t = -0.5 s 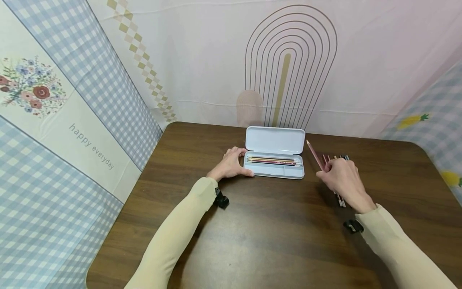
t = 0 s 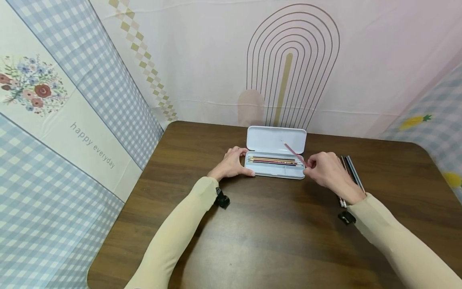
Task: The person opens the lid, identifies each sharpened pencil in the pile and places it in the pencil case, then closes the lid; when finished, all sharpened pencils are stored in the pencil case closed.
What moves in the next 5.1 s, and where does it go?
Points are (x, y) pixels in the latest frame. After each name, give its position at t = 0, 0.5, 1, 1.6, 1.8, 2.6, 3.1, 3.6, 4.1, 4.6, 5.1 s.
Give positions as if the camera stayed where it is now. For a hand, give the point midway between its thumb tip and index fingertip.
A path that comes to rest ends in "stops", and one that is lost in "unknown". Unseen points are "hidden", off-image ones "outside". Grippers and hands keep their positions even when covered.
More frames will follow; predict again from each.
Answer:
red pencil: (297, 156) (281, 157) (275, 159) (274, 160) (274, 160) (275, 160) (275, 160) (275, 160) (275, 160) hidden hidden
white pencil case lid: (276, 140) (276, 140) (276, 140) (276, 140) (276, 140) (276, 140) (276, 140) (277, 140) (275, 149) (275, 160) (275, 161)
right hand: (309, 170) (295, 166) (290, 160) (286, 160) (286, 159) (284, 155) (307, 134) (305, 136) (304, 146) (300, 161) (298, 164)

